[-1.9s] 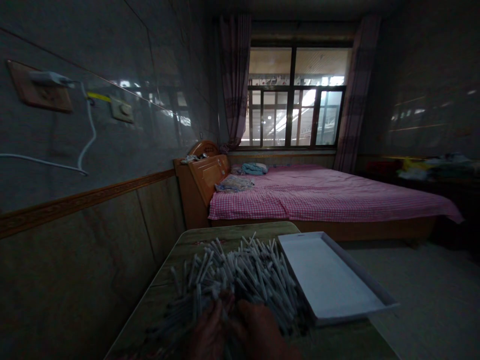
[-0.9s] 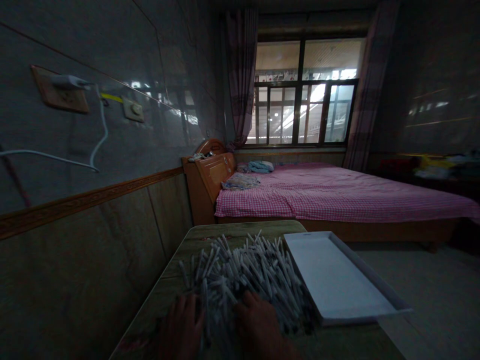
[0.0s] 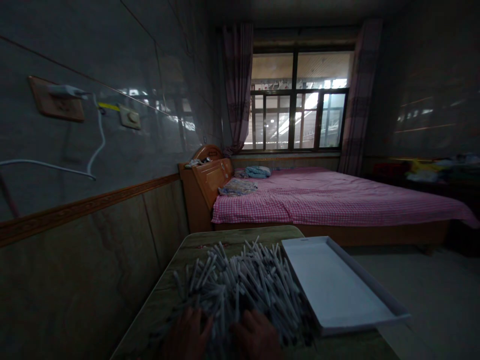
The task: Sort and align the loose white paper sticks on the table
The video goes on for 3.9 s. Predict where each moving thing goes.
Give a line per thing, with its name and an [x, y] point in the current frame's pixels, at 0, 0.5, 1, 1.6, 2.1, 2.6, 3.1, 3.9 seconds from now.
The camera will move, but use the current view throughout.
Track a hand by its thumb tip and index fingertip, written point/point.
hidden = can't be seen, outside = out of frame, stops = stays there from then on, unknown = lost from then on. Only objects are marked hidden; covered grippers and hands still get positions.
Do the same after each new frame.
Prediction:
white paper stick: hidden hidden [202, 314] [207, 323] stops
left hand: [205, 319]/[205, 323] [204, 310]/[205, 315] [211, 315]/[210, 316] [216, 321]/[213, 324] [215, 319]/[214, 324] [216, 321]/[214, 324] [218, 320]/[215, 326] [215, 319]/[209, 317]
right hand: [234, 332]/[234, 333] [233, 329]/[232, 329] [243, 326]/[237, 333] [242, 336]/[238, 336] [245, 334]/[238, 331] [243, 329]/[238, 324] [244, 326]/[240, 335] [258, 316]/[250, 308]

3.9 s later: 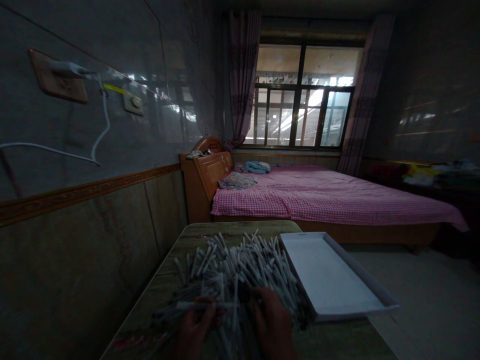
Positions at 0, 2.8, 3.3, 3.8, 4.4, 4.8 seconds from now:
left hand: [217, 303]/[210, 302] [215, 304]/[218, 306] [223, 298]/[222, 301] [210, 280]/[212, 287] [231, 270]/[233, 262] [205, 274]/[211, 269]
right hand: [256, 302]/[249, 295] [220, 323]/[211, 337] [220, 324]/[215, 327] [207, 320]/[209, 329] [261, 281]/[256, 265] [258, 296]/[247, 282]

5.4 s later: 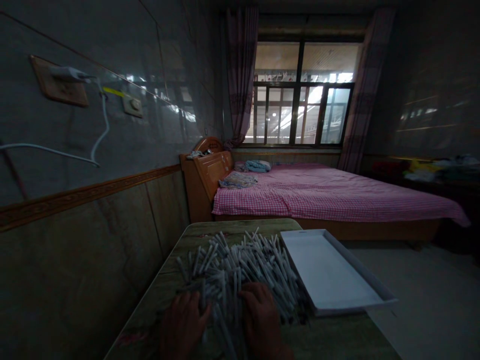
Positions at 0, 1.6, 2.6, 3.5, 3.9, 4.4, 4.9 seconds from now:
right hand: [251, 308]/[238, 297] [251, 309]/[238, 296] [235, 308]/[231, 321] [241, 304]/[238, 321] [242, 305]/[238, 315] [245, 305]/[239, 305] [251, 301]/[244, 298]

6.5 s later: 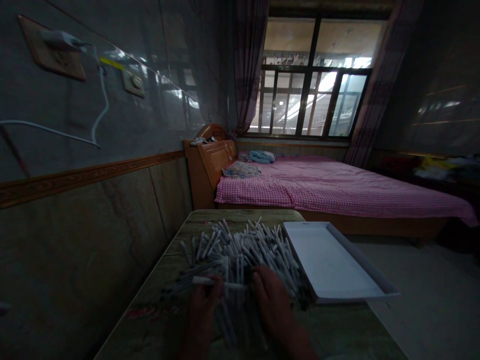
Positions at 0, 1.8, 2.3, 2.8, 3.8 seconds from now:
left hand: [225, 279]/[217, 280] [210, 268]/[209, 280] [218, 277]/[224, 274] unknown
right hand: [257, 273]/[248, 275] [204, 300]/[204, 308] [215, 291]/[217, 277] [243, 270]/[239, 275] [254, 286]/[243, 275]

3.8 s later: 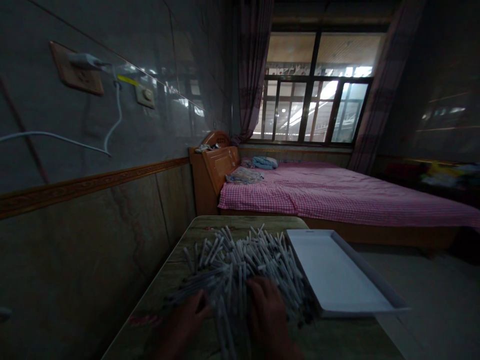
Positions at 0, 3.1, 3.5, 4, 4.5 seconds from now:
left hand: [207, 306]/[208, 311] [224, 287]/[226, 284] [214, 281]/[216, 274] [196, 282]/[199, 273] [198, 284]/[203, 279]
right hand: [257, 297]/[245, 284] [224, 292]/[219, 290] [263, 272]/[260, 277] [278, 274]/[270, 263] [266, 287]/[255, 279]

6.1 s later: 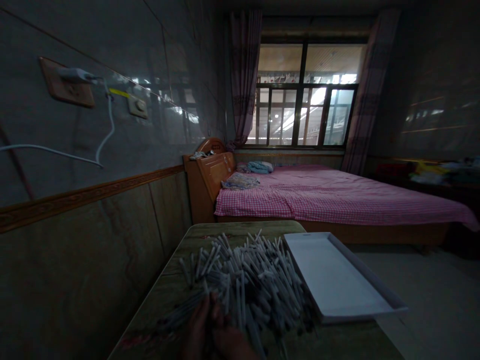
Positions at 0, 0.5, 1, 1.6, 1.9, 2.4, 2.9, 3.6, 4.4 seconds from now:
left hand: [214, 295]/[215, 310] [196, 288]/[201, 297] [219, 306]/[225, 301] [228, 311]/[232, 311] [231, 316]/[234, 313] [229, 316]/[231, 310] stops
right hand: [202, 328]/[200, 336] [237, 319]/[231, 315] [256, 297]/[246, 286] [249, 299]/[243, 302] [248, 297]/[244, 302] [248, 298]/[244, 301] [248, 298]/[247, 305] stops

